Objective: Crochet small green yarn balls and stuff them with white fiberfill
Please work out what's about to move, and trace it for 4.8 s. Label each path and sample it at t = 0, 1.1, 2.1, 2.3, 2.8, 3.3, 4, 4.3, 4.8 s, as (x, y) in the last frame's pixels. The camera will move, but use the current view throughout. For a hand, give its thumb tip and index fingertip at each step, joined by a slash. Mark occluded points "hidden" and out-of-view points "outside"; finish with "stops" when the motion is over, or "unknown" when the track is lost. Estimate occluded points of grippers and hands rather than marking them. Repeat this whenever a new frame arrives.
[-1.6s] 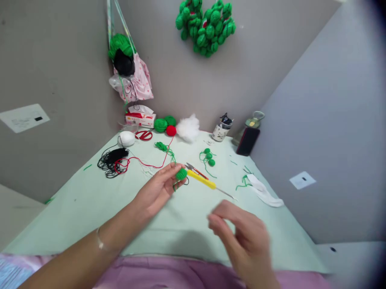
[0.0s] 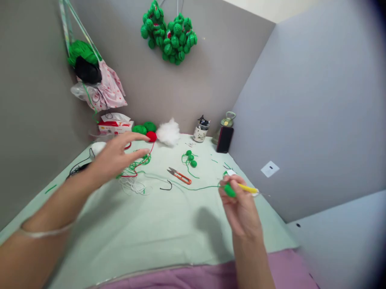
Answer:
small green crochet piece: (229, 190) (187, 204) (188, 213) (188, 211) (185, 213) (183, 210) stops
yellow-handled crochet hook: (246, 189) (214, 212) (213, 211) (212, 207) (211, 206) (212, 200) (216, 201) (214, 202) (215, 199)
loose green working yarn: (138, 166) (139, 174) stops
left hand: (142, 146)/(140, 137) (192, 207)/(188, 182) (189, 211)/(188, 181) (189, 210)/(186, 183) (188, 209)/(185, 184) stops
right hand: (233, 179)/(234, 180) (193, 201)/(192, 200) (192, 208)/(188, 205) (193, 205)/(192, 202) (195, 204)/(190, 204) (201, 197)/(194, 200) (204, 200)/(194, 204) (198, 201)/(190, 203) (203, 197)/(196, 201)

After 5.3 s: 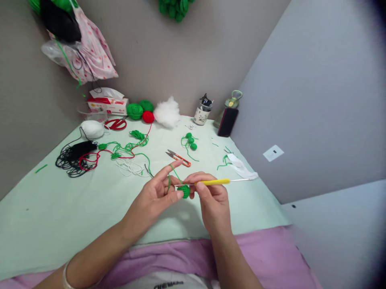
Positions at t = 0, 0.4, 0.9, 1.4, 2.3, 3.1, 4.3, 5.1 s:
small green crochet piece: (184, 191) (182, 191) (185, 191) (185, 192) (187, 195) (175, 193) (183, 197) (185, 195)
yellow-handled crochet hook: (214, 182) (218, 179) (194, 229) (218, 192) (219, 191) (219, 203) (220, 194) (220, 198)
left hand: (187, 189)/(183, 160) (185, 187)/(182, 164) (187, 192)/(181, 166) (187, 189)/(189, 172) (189, 194)/(191, 174) (179, 193)/(185, 173) (187, 194)/(190, 173) (190, 195)/(191, 175)
right hand: (197, 182)/(191, 183) (204, 178)/(197, 184) (186, 198)/(174, 193) (198, 186)/(191, 186) (197, 187)/(190, 186) (194, 196)/(184, 198) (199, 190)/(191, 192) (197, 189)/(191, 189)

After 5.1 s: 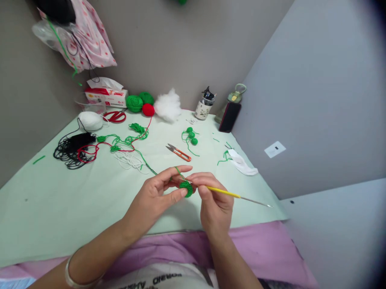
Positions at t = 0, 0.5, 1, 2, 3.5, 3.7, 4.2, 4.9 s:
small green crochet piece: (186, 189) (184, 188) (180, 185) (176, 183) (176, 187) (178, 184) (179, 185) (179, 190)
yellow-handled crochet hook: (223, 192) (222, 177) (214, 218) (228, 183) (210, 215) (201, 240) (228, 210) (232, 204)
left hand: (191, 189)/(193, 168) (186, 186)/(189, 168) (184, 185)/(183, 159) (182, 177)/(187, 167) (177, 187)/(192, 169) (179, 186)/(186, 165) (178, 188)/(186, 168) (183, 187)/(186, 167)
right hand: (199, 183)/(193, 183) (207, 176)/(199, 180) (188, 195)/(179, 189) (207, 179)/(198, 178) (189, 197)/(179, 196) (183, 197)/(175, 197) (201, 198)/(191, 195) (206, 192)/(197, 189)

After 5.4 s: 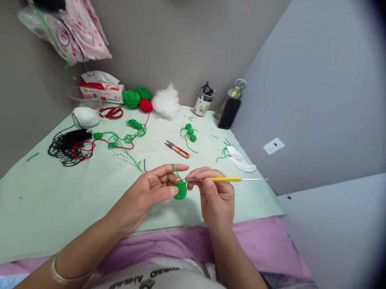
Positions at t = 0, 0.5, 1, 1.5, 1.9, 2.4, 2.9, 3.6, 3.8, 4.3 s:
small green crochet piece: (180, 190) (177, 188) (176, 187) (176, 188) (182, 191) (179, 189) (177, 188) (176, 187) (174, 184) (181, 186)
yellow-handled crochet hook: (222, 180) (232, 180) (229, 181) (231, 185) (219, 183) (222, 175) (227, 191) (224, 200) (217, 210) (207, 223)
left hand: (183, 186)/(188, 167) (177, 181)/(182, 174) (177, 179)/(181, 177) (176, 180)/(180, 178) (184, 188)/(188, 169) (183, 189)/(186, 168) (178, 190)/(184, 169) (178, 188)/(184, 173) (175, 185)/(182, 170) (188, 186)/(189, 165)
right hand: (205, 179)/(195, 179) (214, 175)/(203, 174) (209, 177)/(200, 179) (209, 179)/(200, 180) (199, 180)/(191, 180) (206, 173)/(197, 179) (198, 189)/(188, 191) (196, 194)/(186, 193) (191, 194)/(179, 192) (184, 194)/(179, 190)

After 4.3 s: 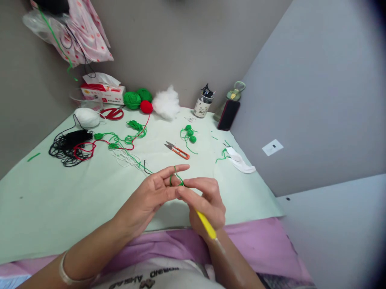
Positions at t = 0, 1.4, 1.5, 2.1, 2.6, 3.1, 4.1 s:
yellow-handled crochet hook: (206, 223) (220, 176) (219, 176) (220, 180) (226, 181) (213, 228) (207, 214)
left hand: (188, 187)/(188, 166) (176, 187)/(192, 174) (181, 186)/(191, 169) (185, 188)/(187, 161) (181, 190)/(184, 162) (179, 187)/(182, 161) (186, 180)/(191, 166)
right hand: (183, 195)/(179, 190) (210, 173)/(203, 181) (207, 175)/(201, 181) (205, 178)/(198, 181) (207, 183)/(197, 189) (187, 199)/(176, 193) (188, 191)/(181, 183)

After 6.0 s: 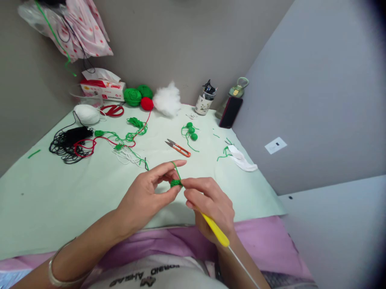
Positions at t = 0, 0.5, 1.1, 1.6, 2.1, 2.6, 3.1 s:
small green crochet piece: (176, 183) (175, 179) (182, 180) (177, 182) (176, 189) (184, 190) (176, 190)
yellow-handled crochet hook: (214, 228) (200, 230) (201, 219) (226, 193) (226, 181) (219, 200) (224, 180)
left hand: (180, 186)/(187, 175) (177, 179)/(185, 159) (184, 176)/(186, 159) (182, 183)/(185, 163) (179, 188)/(187, 173) (185, 183)/(189, 164) (179, 183)/(188, 165)
right hand: (192, 197)/(181, 198) (186, 192)/(177, 192) (186, 191)/(178, 186) (202, 185)/(193, 183) (209, 183)/(199, 186) (195, 188)/(187, 182) (211, 179)/(203, 181)

